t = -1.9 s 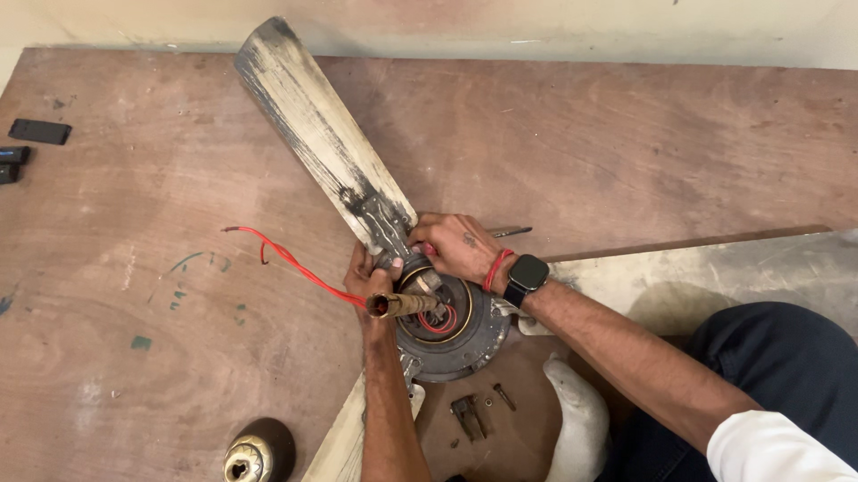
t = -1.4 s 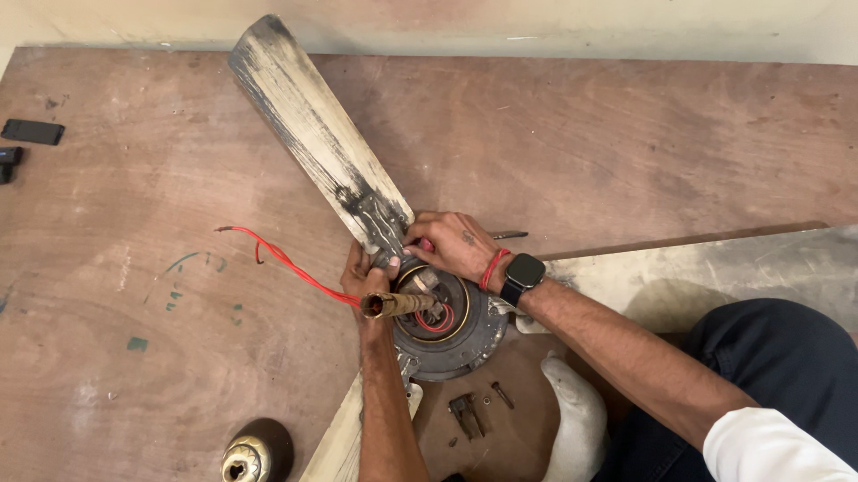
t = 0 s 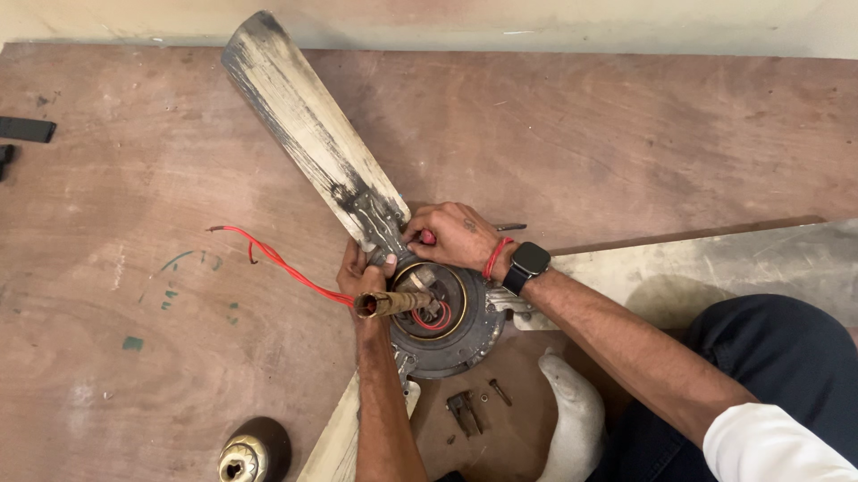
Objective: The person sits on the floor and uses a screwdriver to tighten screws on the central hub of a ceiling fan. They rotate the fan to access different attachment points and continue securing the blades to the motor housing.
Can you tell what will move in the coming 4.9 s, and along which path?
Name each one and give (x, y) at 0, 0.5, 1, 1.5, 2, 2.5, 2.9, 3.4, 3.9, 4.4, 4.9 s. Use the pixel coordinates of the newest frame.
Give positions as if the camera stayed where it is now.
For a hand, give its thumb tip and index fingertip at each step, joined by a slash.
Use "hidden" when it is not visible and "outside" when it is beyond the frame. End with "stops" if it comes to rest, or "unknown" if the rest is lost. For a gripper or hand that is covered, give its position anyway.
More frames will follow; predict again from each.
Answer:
three-blade ceiling fan: (429, 305) (431, 305) (429, 305) (430, 304) (430, 304) (428, 303) (429, 304) (429, 301) (436, 299) (438, 298) (454, 288)
red-handled screwdriver: (457, 234) (457, 237) (456, 237) (457, 236) (435, 232) (435, 228) (434, 228) (436, 225) (434, 227) (442, 218) (458, 213)
left hand: (382, 268)/(365, 225) (383, 266)/(366, 226) (382, 267)/(368, 225) (388, 261)/(370, 225) (384, 266)/(368, 225) (385, 266)/(368, 224) (385, 265)/(366, 223) (386, 260)/(371, 224) (394, 252)/(376, 224) (388, 246)/(378, 229) (408, 242)/(379, 228)
right hand: (418, 248)/(408, 240) (413, 251)/(403, 243) (409, 252)/(410, 241) (411, 252)/(411, 240) (410, 243)/(406, 235) (410, 240)/(407, 229) (410, 240)/(407, 229) (413, 235)/(408, 224) (404, 236)/(397, 225) (412, 236)/(407, 223) (427, 231)/(422, 219)

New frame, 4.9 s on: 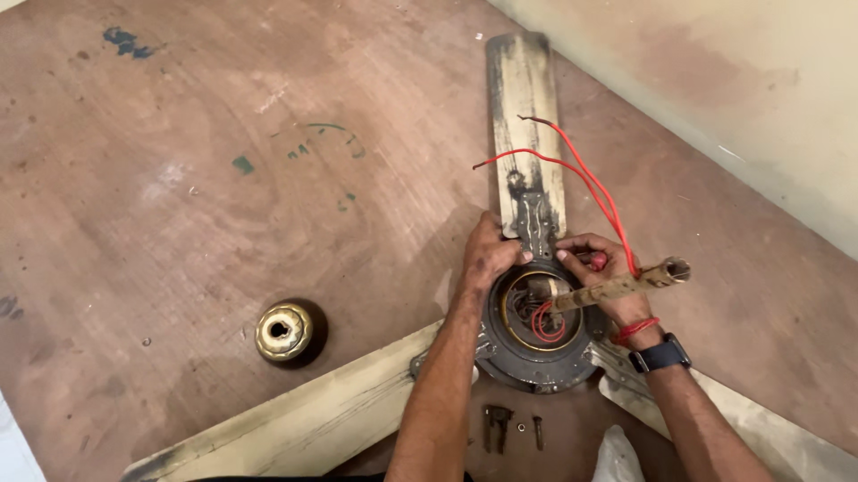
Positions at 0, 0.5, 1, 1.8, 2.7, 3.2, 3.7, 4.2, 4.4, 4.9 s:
three-blade ceiling fan: (540, 316) (548, 310) (549, 307) (550, 305) (544, 303) (543, 304) (542, 305) (525, 305) (499, 303) (484, 299)
red-handled screwdriver: (599, 260) (600, 257) (595, 255) (595, 251) (592, 252) (589, 254) (589, 254) (569, 249) (561, 247) (555, 247)
left hand: (526, 252)/(504, 224) (532, 250)/(509, 214) (533, 245)/(511, 210) (532, 241)/(509, 208) (528, 245)/(506, 211) (529, 246)/(505, 210) (527, 244)/(503, 209) (506, 241)/(517, 218) (483, 229)/(486, 213) (469, 237)/(460, 209)
right hand: (560, 255)/(560, 243) (560, 252)/(561, 237) (558, 251)/(562, 232) (559, 248)/(563, 227) (554, 250)/(558, 233) (553, 247)/(557, 230) (553, 249)/(556, 231) (551, 244)/(553, 228) (539, 242)/(538, 229) (535, 247)/(531, 234)

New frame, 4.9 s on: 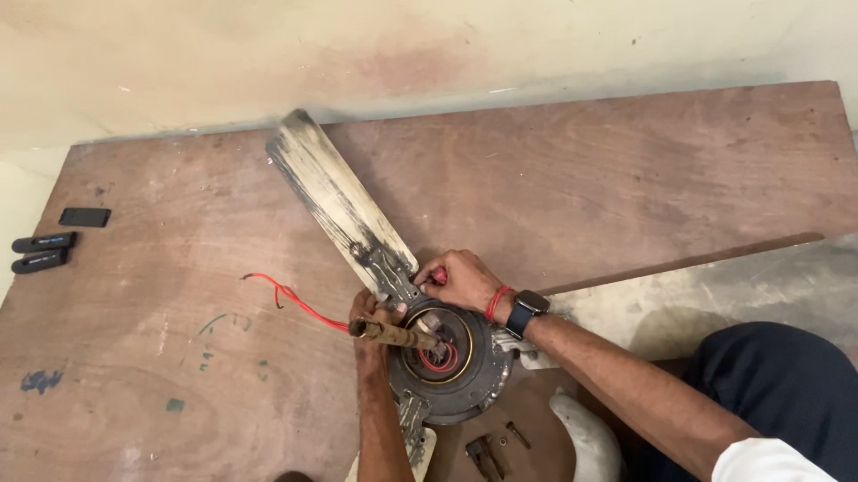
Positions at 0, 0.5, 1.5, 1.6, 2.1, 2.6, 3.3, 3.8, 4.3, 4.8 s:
red-handled screwdriver: (444, 276) (444, 279) (463, 285) stops

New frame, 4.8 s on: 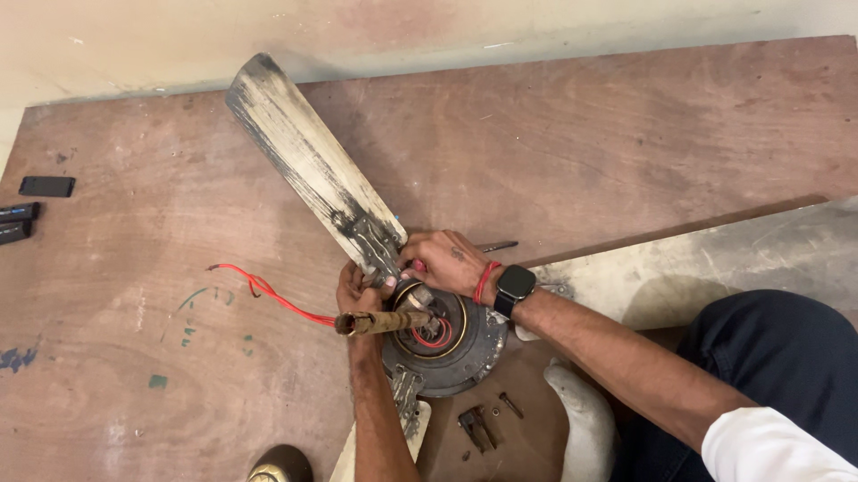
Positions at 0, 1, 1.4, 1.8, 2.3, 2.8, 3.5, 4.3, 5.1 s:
red-handled screwdriver: (452, 257) (453, 253) (453, 254) (453, 253) (455, 251) (454, 250) (455, 252) (453, 260) (430, 220)
left hand: (389, 282)/(362, 254) (388, 284)/(365, 254) (387, 283)/(365, 254) (388, 285)/(365, 254) (390, 285)/(363, 257) (388, 283)/(362, 258) (389, 287)/(364, 257) (388, 283)/(368, 257) (383, 280)/(343, 258)
right hand: (415, 269)/(402, 264) (415, 268)/(405, 261) (413, 269)/(400, 261) (419, 268)/(403, 262) (418, 265)/(405, 260) (418, 265)/(404, 260) (416, 271)/(409, 265) (403, 271)/(407, 263) (388, 224)/(381, 215)

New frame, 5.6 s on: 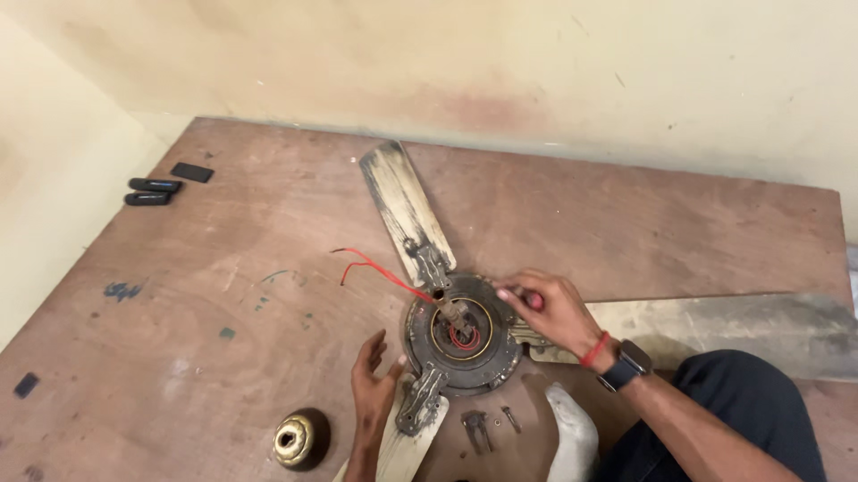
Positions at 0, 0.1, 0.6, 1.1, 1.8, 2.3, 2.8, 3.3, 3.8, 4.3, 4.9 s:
three-blade ceiling fan: (461, 332) (461, 332) (461, 332) (461, 332) (461, 332) (461, 332) (461, 332) (461, 332) (461, 332) (456, 318) (451, 308)
red-handled screwdriver: (536, 301) (559, 321) (557, 344) (553, 364) (541, 406) (492, 387) (500, 468) (535, 472) (586, 373) (594, 339) (553, 323)
left hand: (404, 359)/(383, 332) (398, 375)/(381, 346) (386, 423)/(379, 392) (356, 445)/(351, 411) (334, 424)/(328, 387) (356, 394)/(351, 357) (339, 396)/(337, 360) (352, 412)/(355, 372) (366, 422)/(362, 383) (421, 436)/(414, 395) (450, 402)/(425, 359)
right hand: (501, 296)/(494, 284) (510, 309)/(505, 297) (523, 339)/(522, 328) (518, 365)/(516, 350) (467, 404)/(460, 383) (426, 413)/(411, 388) outside/(392, 470) outside/(423, 467) (496, 392)/(486, 368) (534, 335)/(517, 325) (529, 323)/(517, 312)

